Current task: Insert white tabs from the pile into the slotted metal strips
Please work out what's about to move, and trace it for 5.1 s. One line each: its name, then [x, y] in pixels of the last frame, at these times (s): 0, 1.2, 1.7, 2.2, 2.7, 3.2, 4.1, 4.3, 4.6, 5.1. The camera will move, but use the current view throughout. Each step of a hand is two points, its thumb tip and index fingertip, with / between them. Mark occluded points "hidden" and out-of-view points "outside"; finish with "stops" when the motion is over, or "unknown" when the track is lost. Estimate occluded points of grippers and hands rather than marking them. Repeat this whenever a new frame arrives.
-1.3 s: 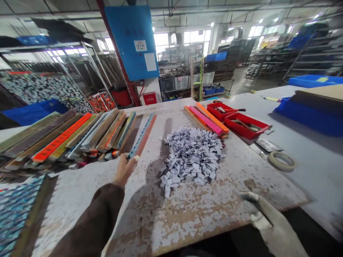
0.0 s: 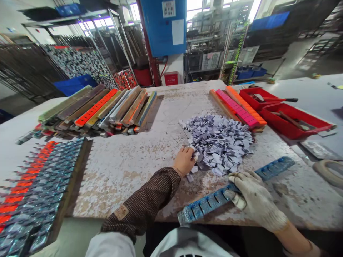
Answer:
small white tab: [195, 155] [208, 189] [201, 188] [202, 191] [202, 194] [200, 202] hidden hidden hidden hidden
left hand: [195, 159]/[197, 155] [209, 195]/[196, 205] [203, 203]/[201, 199] [203, 199]/[199, 197] [200, 200]/[189, 207] [195, 201]/[186, 208] [199, 230]/[193, 211] [201, 230]/[195, 213] [200, 231]/[196, 213] [197, 192]/[188, 184]
right hand: [228, 190]/[228, 182] [212, 187]/[207, 184] [209, 195]/[207, 194] [213, 187]/[205, 179] [210, 191]/[206, 187] unknown

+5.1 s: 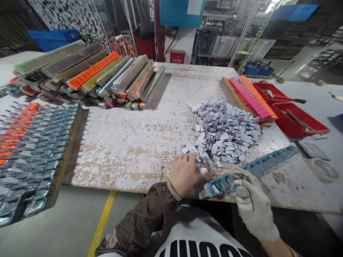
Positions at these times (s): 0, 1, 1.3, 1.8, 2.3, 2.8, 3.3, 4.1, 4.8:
blue slotted metal strip: [250, 171] [250, 171] [250, 171] [250, 171] [250, 168] [257, 165] [257, 165] [257, 165] [251, 168]
small white tab: hidden [228, 190] [251, 231] [230, 209] [217, 190] hidden hidden hidden hidden
small white tab: hidden hidden hidden hidden hidden [203, 169] [210, 166] [238, 192] hidden
left hand: [204, 172]/[195, 164] [232, 195]/[212, 199] [260, 244]/[229, 236] [241, 219]/[214, 216] [213, 200]/[206, 190] [201, 168]/[199, 160] [203, 180]/[207, 172] [246, 198]/[221, 199] [181, 160]/[184, 159]
right hand: [238, 188]/[233, 185] [236, 188]/[230, 185] [240, 203]/[235, 193] [233, 200]/[224, 184] [223, 182]/[221, 184] [240, 186]/[237, 187] [214, 174]/[213, 169] [244, 198]/[240, 192] [234, 178]/[235, 182]

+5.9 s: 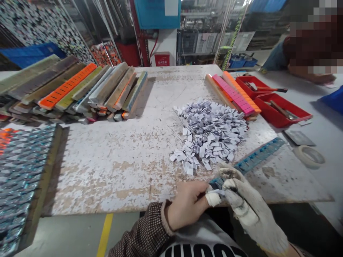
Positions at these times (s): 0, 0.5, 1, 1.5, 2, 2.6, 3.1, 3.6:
blue slotted metal strip: [241, 168] [241, 168] [238, 169] [237, 173] [230, 177] [230, 177] [227, 182] [223, 185]
small white tab: [219, 193] [225, 203] [231, 184] hidden hidden hidden hidden hidden
small white tab: hidden hidden hidden [191, 169] [212, 187] [228, 200] [224, 192] hidden
left hand: [221, 195]/[208, 202] [234, 214]/[211, 217] [209, 186]/[202, 181] [190, 173]/[193, 171] [219, 192]/[210, 192] [230, 202]/[208, 207] [221, 213]/[204, 198] [209, 200]/[198, 195]

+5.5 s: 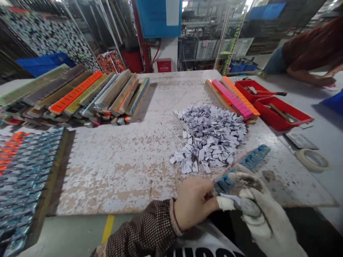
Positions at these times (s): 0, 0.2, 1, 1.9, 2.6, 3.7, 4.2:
blue slotted metal strip: [225, 184] [225, 184] [219, 189] [221, 186] [219, 188] [217, 190] [218, 188]
small white tab: [230, 198] [229, 207] hidden hidden hidden hidden hidden
small white tab: hidden hidden [188, 158] [229, 201] hidden hidden hidden
small white tab: hidden hidden hidden hidden hidden [198, 168] [216, 186]
left hand: [236, 201]/[210, 206] [237, 215]/[216, 218] [187, 159]/[186, 162] [236, 212]/[213, 215] [192, 167]/[189, 162] [201, 171]/[198, 166] [216, 186]/[201, 195]

